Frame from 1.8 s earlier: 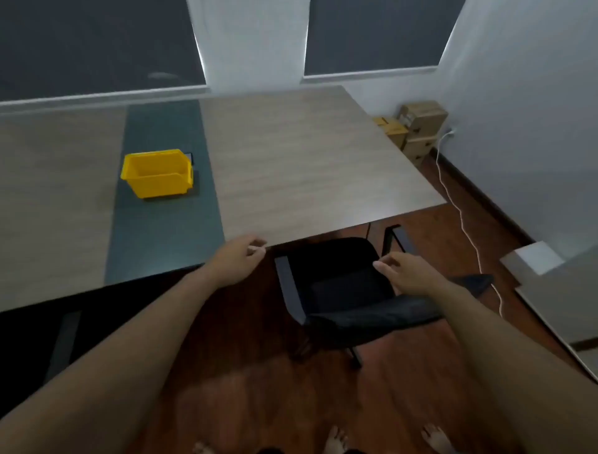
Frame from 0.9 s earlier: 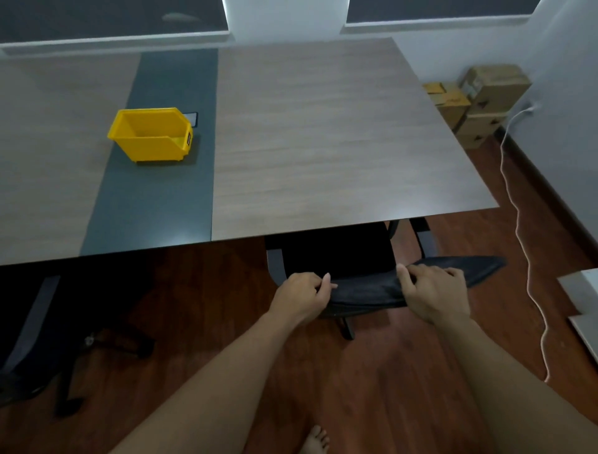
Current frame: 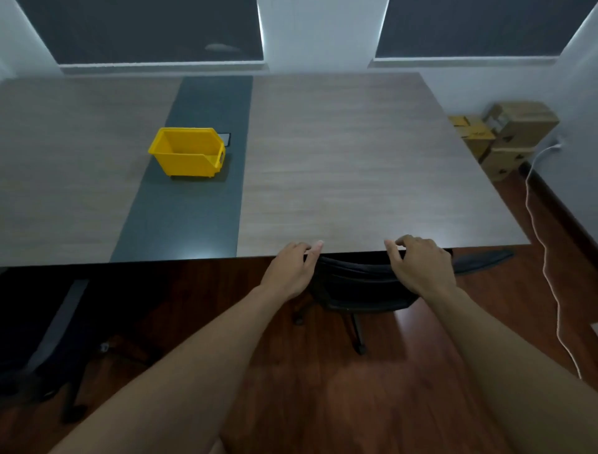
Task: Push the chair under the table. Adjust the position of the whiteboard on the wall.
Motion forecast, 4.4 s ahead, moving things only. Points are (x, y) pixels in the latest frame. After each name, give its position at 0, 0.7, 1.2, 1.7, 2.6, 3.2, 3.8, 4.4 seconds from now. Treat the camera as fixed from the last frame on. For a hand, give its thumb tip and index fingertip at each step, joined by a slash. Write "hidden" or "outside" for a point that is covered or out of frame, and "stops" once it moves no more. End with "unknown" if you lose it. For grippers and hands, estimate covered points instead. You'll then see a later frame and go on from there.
black swivel office chair: (364, 279) (399, 283) stops
black swivel office chair: (39, 342) (39, 342) (39, 342) outside outside outside outside outside
left hand: (321, 242)/(312, 257) outside outside outside outside outside outside outside
right hand: (389, 241)/(399, 249) (69, 254)/(126, 244) outside outside outside outside outside (18, 250)/(53, 246)

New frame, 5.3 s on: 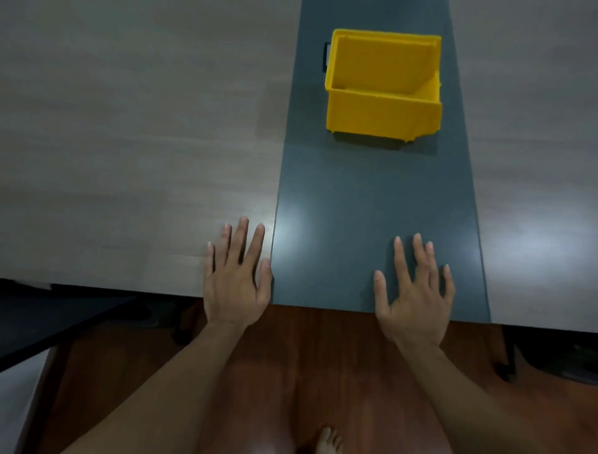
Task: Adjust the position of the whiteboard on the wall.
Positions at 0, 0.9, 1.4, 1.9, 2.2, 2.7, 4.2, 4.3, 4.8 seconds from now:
left hand: (264, 261)/(256, 226) (270, 237)/(263, 199) (271, 229)/(265, 196) (177, 268)/(174, 234) outside unknown
right hand: (383, 276)/(406, 243) (387, 243)/(409, 210) (384, 244)/(409, 209) (365, 265)/(393, 227) (145, 341)/(217, 258) unknown

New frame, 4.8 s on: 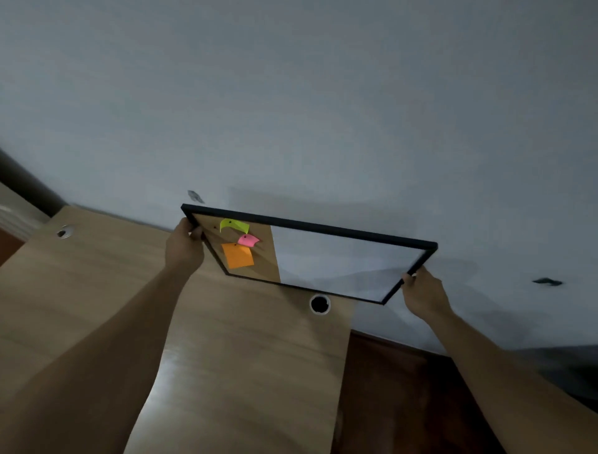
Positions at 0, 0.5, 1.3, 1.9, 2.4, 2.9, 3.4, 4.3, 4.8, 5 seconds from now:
black-framed whiteboard with cork panel: (304, 257) (418, 360) outside outside outside outside outside outside outside outside
left hand: (195, 231)/(197, 229) (266, 272)/(271, 274) (543, 297)/(545, 304) (597, 317)/(593, 322) (575, 291)/(569, 291) (595, 292)/(576, 292) outside outside outside outside
right hand: (409, 276)/(410, 270) (577, 408)/(575, 384) outside outside outside outside outside outside outside outside

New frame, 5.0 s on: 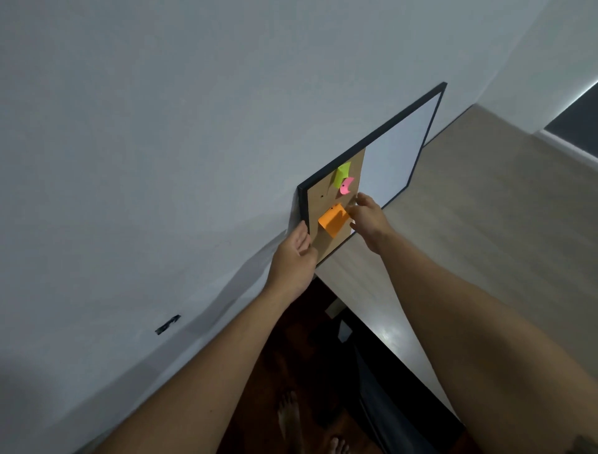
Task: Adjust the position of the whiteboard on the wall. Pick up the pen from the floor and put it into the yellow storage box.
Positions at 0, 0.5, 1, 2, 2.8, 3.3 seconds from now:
left hand: (311, 251)/(302, 222) (336, 275)/(334, 256) (488, 408)/(516, 405) unknown
right hand: (345, 206)/(352, 196) (393, 249)/(404, 234) (585, 418)/(591, 393) unknown

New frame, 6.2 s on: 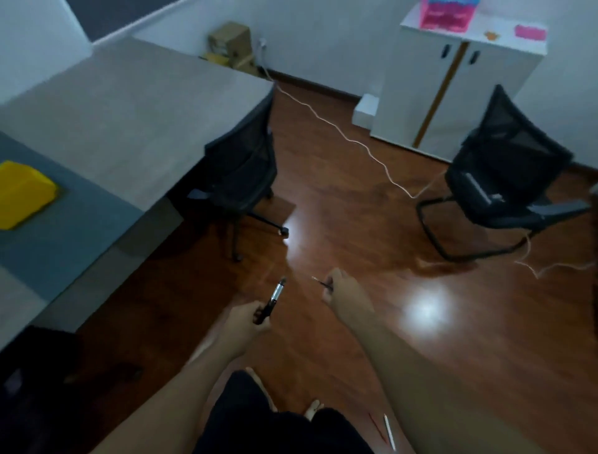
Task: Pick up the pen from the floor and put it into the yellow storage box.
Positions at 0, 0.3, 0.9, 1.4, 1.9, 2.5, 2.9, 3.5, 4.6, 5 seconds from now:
black marker with silver label: hidden (201, 288) (65, 262) (13, 235) outside outside outside outside hidden hidden
thin gray pen: hidden (250, 267) (125, 229) (73, 188) (28, 167) (4, 183) (12, 185) hidden hidden hidden

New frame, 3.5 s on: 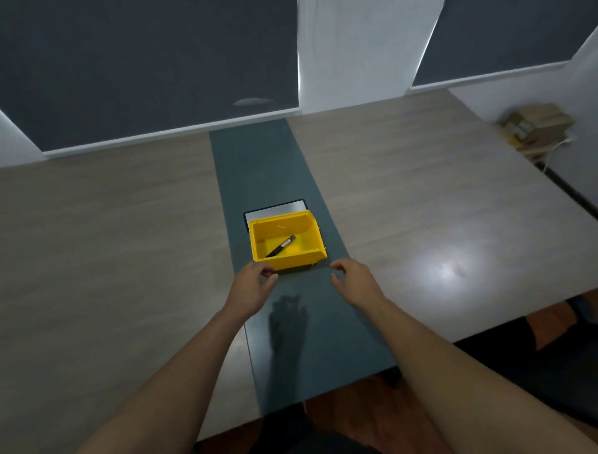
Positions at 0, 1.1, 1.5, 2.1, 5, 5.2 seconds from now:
left hand: (276, 275)/(273, 270) outside outside outside outside outside
right hand: (333, 278)/(334, 269) outside outside unknown

